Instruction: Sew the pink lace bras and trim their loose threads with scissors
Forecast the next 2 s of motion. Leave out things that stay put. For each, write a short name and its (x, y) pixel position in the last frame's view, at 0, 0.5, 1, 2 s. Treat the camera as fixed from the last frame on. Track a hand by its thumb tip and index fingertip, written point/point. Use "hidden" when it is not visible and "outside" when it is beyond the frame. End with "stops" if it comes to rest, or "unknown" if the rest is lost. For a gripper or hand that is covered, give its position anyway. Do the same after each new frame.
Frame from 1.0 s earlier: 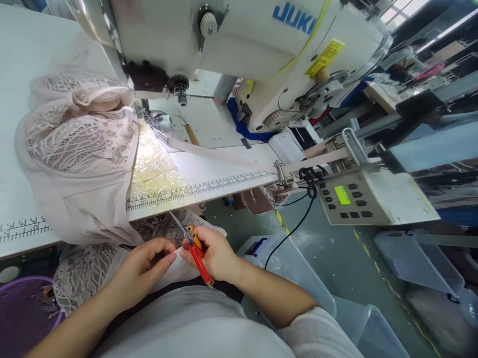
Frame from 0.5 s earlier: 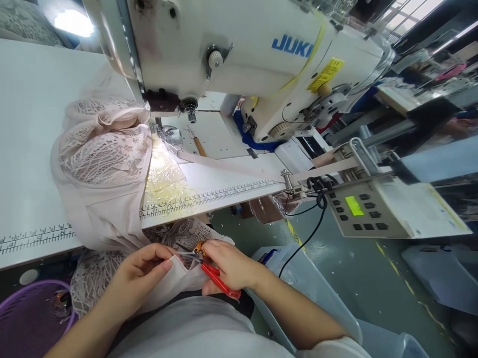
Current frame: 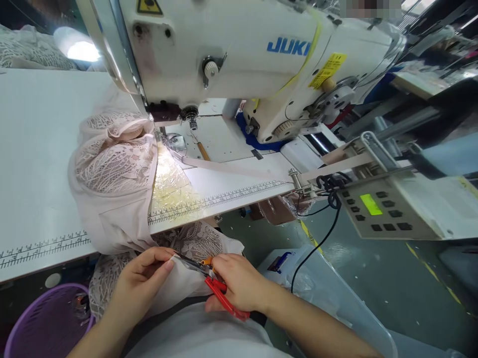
red and orange scissors: (212, 277) (213, 278) (218, 259) (206, 277)
pink lace bra: (161, 286) (160, 286) (165, 286) (151, 294)
left hand: (171, 260)/(171, 263) (173, 259)/(172, 263) (177, 268)/(180, 276) (158, 268)/(158, 268)
right hand: (198, 318)/(216, 282) (197, 306)/(221, 285) (194, 286)/(208, 258) (199, 300)/(210, 276)

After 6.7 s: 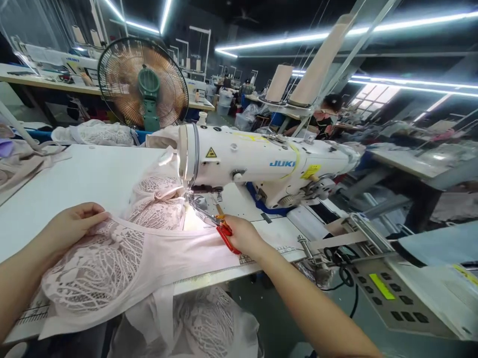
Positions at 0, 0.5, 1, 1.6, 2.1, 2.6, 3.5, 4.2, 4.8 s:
red and orange scissors: (223, 227) (245, 213) (249, 217) stops
pink lace bra: (127, 266) (126, 268) (105, 267) (84, 302) (98, 335) (114, 339) (119, 345) (113, 347) outside
left hand: (118, 216)/(107, 218) (107, 211)/(99, 212) (84, 207)/(80, 212) (57, 234)/(55, 234) (49, 286)/(48, 278) unknown
right hand: (223, 230)/(225, 233) (247, 212)/(245, 217) (123, 249)/(134, 236) (130, 271)/(133, 266) (150, 292)/(155, 293) (161, 296)/(167, 297) (166, 292)/(174, 292) (170, 292)/(178, 292) (154, 348)/(165, 323)

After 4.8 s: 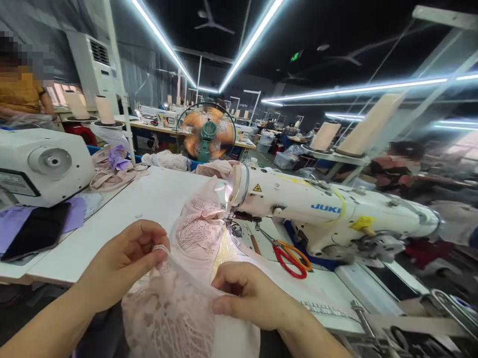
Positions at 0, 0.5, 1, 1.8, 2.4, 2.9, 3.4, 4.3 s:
pink lace bra: (179, 316) (179, 285) (182, 290) outside outside (170, 346) (176, 332) (165, 339)
left hand: (165, 251)/(161, 242) (158, 235)/(154, 229) (164, 242)/(160, 231) (165, 302)/(156, 315) (166, 314)/(160, 322) (155, 321)/(158, 322) (143, 320)/(148, 318) (149, 320)/(153, 321)
right hand: (209, 311)/(212, 304) (198, 285)/(205, 282) (202, 287)/(212, 285) (210, 355)/outside outside outside outside outside

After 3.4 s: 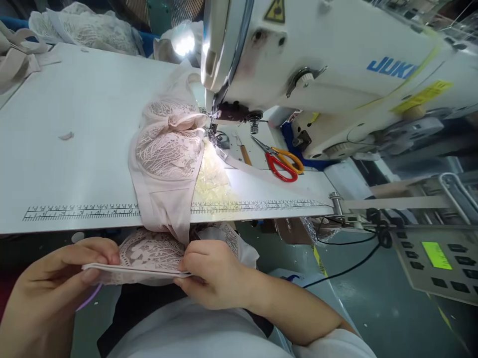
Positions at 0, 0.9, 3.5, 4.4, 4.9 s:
pink lace bra: (146, 264) (132, 274) (90, 217) (86, 193) (75, 200)
left hand: (93, 268)/(98, 265) (105, 263)/(108, 265) (104, 179)/(90, 189) (198, 168)/(192, 182) (198, 165)/(193, 177)
right hand: (178, 279)/(184, 283) (166, 292)/(174, 293) (202, 185)/(196, 183) (202, 176)/(207, 159) (214, 168)/(216, 151)

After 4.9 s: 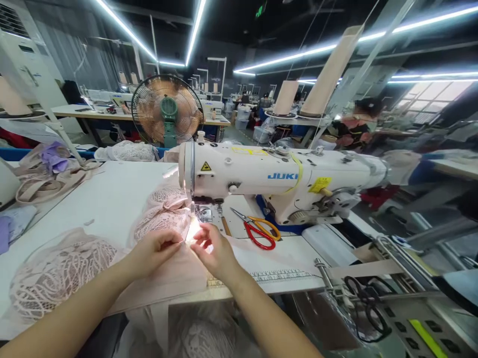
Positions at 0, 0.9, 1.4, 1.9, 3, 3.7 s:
red and orange scissors: (257, 229) (263, 261) (184, 295) (193, 311) (194, 306) (188, 302)
pink lace bra: (90, 276) (50, 289) (49, 297) (66, 294) (69, 288) (75, 288)
left hand: (181, 242)/(178, 252) (129, 263)/(123, 275) (135, 273)/(127, 280) (144, 271)/(139, 278) (148, 268)/(141, 277) (151, 264)/(139, 276)
right hand: (197, 242)/(199, 228) (253, 267)/(255, 270) (162, 339)/(167, 315) outside/(189, 331) (189, 341)/(196, 331) (176, 340)/(190, 327)

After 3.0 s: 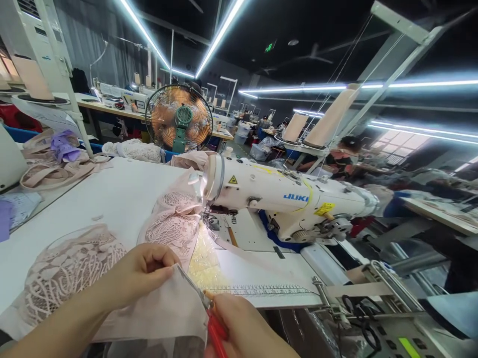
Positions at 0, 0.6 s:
right hand: (207, 350)/(214, 340) (195, 348)/(209, 335)

